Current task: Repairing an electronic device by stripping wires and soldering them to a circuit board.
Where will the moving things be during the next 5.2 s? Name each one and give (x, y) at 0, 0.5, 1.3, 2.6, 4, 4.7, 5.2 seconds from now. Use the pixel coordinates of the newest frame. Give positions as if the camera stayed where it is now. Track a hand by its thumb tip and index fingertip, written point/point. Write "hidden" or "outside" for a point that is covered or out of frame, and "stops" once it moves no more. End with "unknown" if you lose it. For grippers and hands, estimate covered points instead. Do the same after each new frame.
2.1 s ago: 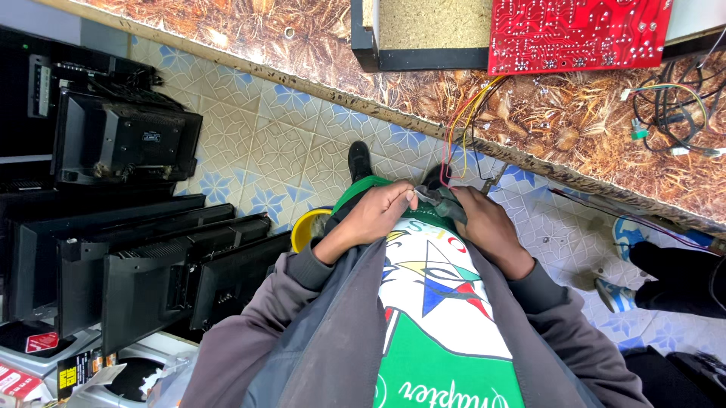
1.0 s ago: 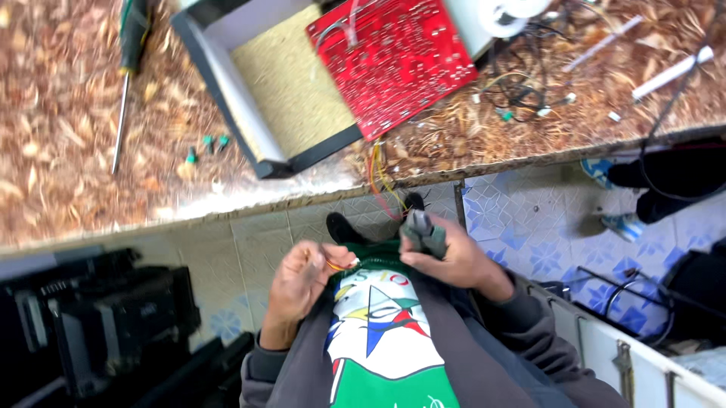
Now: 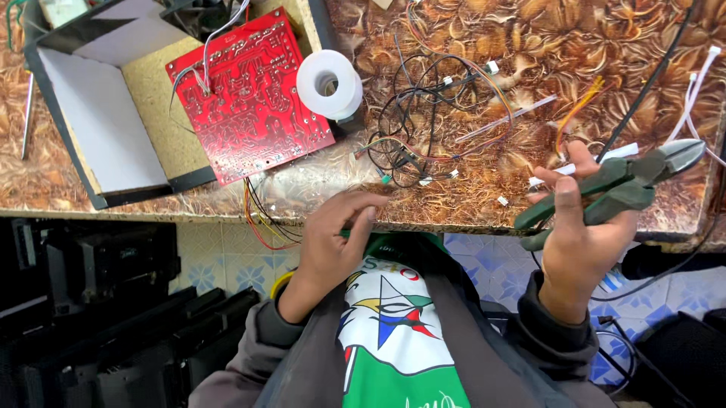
green-handled cutting pliers: (607, 190) (463, 178) (485, 178) stops
gray cable with white connectors: (433, 125) (433, 125) (392, 165) (336, 230) (343, 234) (347, 239) (337, 245)
left hand: (371, 209)/(384, 202) (397, 168)/(401, 161) (341, 238)/(350, 232) (284, 229)/(287, 211) (310, 270)/(303, 283) (263, 244)/(266, 206) (280, 245)/(285, 222)
right hand: (567, 174)/(596, 160) (447, 186)/(485, 147) (402, 177)/(383, 138) (300, 233)/(308, 230) (303, 225)/(304, 228) (267, 250)/(274, 235) (259, 261)/(263, 256)

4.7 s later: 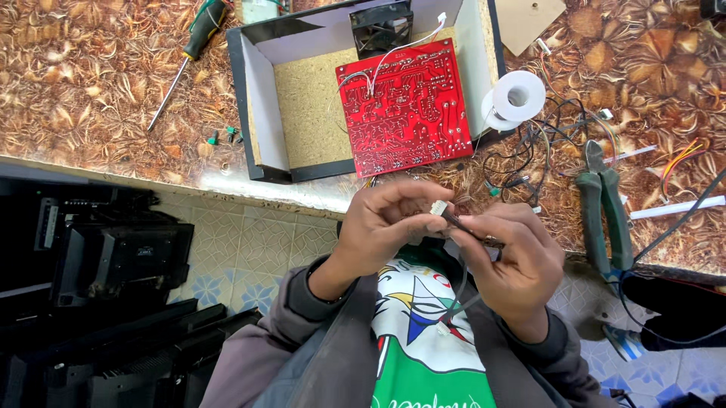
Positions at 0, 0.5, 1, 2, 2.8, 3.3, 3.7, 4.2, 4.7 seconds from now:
green-handled cutting pliers: (602, 206) (602, 206) (602, 206) (477, 263) (450, 247) (453, 247) stops
gray cable with white connectors: (467, 244) (461, 247) (440, 252) (392, 212) (413, 217) (415, 216) (416, 219) stops
left hand: (446, 222)/(450, 189) (441, 230)/(442, 212) (440, 230)/(439, 221) (387, 206)/(394, 223) (405, 215)/(405, 232) (411, 215)/(409, 228) (411, 218)/(411, 232) (413, 219)/(410, 235) (417, 224)/(413, 235)
right hand: (449, 227)/(467, 213) (449, 234)/(455, 229) (458, 237)/(459, 231) (457, 280)/(456, 269) (433, 264)/(434, 252) (437, 260)/(438, 249) (439, 260)/(455, 263) (439, 252)/(459, 263) (440, 258)/(452, 258)

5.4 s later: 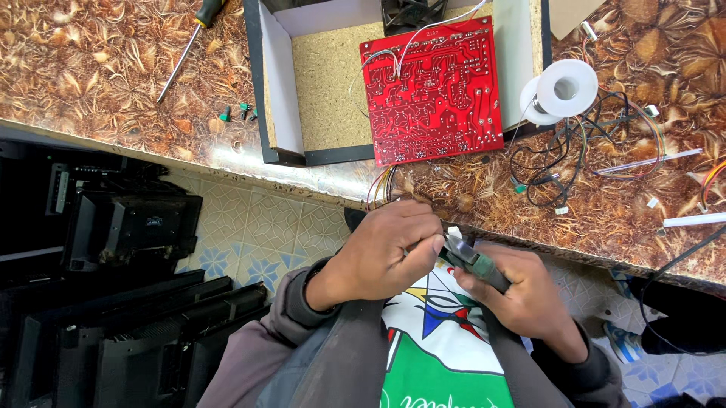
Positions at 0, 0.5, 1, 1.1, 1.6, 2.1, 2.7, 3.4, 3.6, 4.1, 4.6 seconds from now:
green-handled cutting pliers: (475, 262) (468, 259) (470, 260) (472, 262) (474, 264) (500, 253) (629, 197) (628, 211) stops
gray cable with white connectors: (441, 238) (440, 235) (441, 238) (443, 240) (447, 243) (437, 216) (445, 232) (465, 257) (469, 261) (472, 261) (457, 274)
left hand: (441, 236)/(416, 250) (440, 236)/(418, 248) (441, 237)/(422, 248) (443, 240)/(421, 252) (449, 242)/(425, 256) (427, 222)/(444, 238) (446, 237)/(475, 239) (462, 272)/(461, 258) (463, 274)/(463, 261) (473, 277)/(466, 265) (475, 247)/(471, 277)
right hand: (458, 277)/(470, 283) (442, 271)/(456, 274) (447, 271)/(453, 255) (449, 270)/(459, 262) (451, 270)/(460, 267) (473, 259)/(474, 248) (601, 220)/(621, 209) (477, 257)/(479, 250) (483, 263)/(484, 255) (485, 266)/(483, 258) (546, 230)/(544, 232)

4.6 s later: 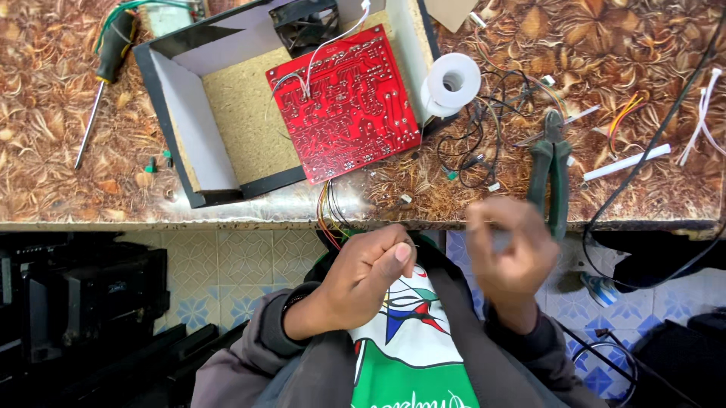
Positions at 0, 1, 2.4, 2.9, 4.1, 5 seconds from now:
green-handled cutting pliers: (549, 170) (443, 252) (433, 253) (442, 249) (439, 259) (441, 259)
gray cable with white connectors: (399, 272) (397, 242) (388, 241) (399, 253) stops
left hand: (408, 243)/(414, 272) (394, 241)/(385, 261) (380, 239)/(383, 264) (394, 252)/(394, 274) (390, 259)/(394, 274) (390, 255)/(399, 269)
right hand: (475, 210)/(474, 212) (442, 259)/(458, 261) (411, 258)/(414, 261) (430, 251)/(444, 254) (424, 258)/(439, 261) (428, 256)/(437, 250)

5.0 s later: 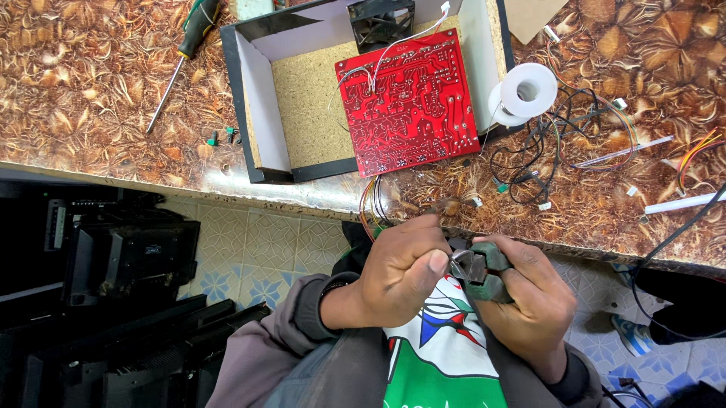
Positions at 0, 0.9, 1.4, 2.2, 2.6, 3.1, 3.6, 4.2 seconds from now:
green-handled cutting pliers: (483, 270) (479, 254) (481, 260) (478, 261) (474, 262) (471, 256) (484, 251) (482, 258)
gray cable with white connectors: (448, 256) (447, 206) (449, 211) (439, 251) (438, 253) (428, 245) (442, 255) (439, 259)
left hand: (440, 255)/(442, 272) (426, 246)/(420, 270) (437, 253)/(419, 272) (433, 244)/(413, 272) (432, 244)/(416, 271) (420, 233)/(413, 258) (428, 249)/(425, 274) (436, 257)/(414, 277)
right hand: (469, 264)/(479, 261) (463, 253)/(475, 258) (501, 254)/(486, 255) (493, 253)/(483, 258) (467, 259)/(475, 263) (441, 264)/(445, 263) (462, 252)/(481, 257) (489, 249)/(485, 253)

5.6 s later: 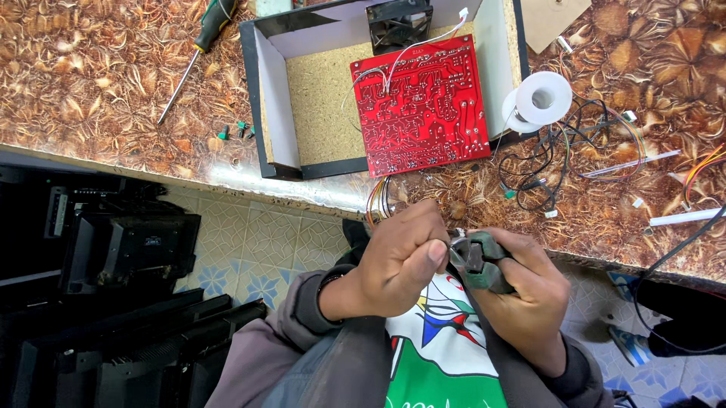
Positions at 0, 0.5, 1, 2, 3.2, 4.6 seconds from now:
green-handled cutting pliers: (481, 261) (471, 257) (479, 260) (482, 264) (482, 268) (498, 259)
gray cable with white connectors: (447, 246) (432, 264) (435, 261) (462, 244) (466, 243) (462, 252)
left hand: (436, 244)/(438, 264) (439, 229)/(432, 254) (442, 229)/(434, 255) (456, 243)/(447, 259) (462, 240)/(453, 260) (462, 247)/(451, 262)
right hand: (462, 261)/(481, 267) (445, 264)/(458, 261) (448, 266)/(454, 260) (455, 265)/(471, 266) (453, 276)/(459, 273) (497, 255)/(498, 255)

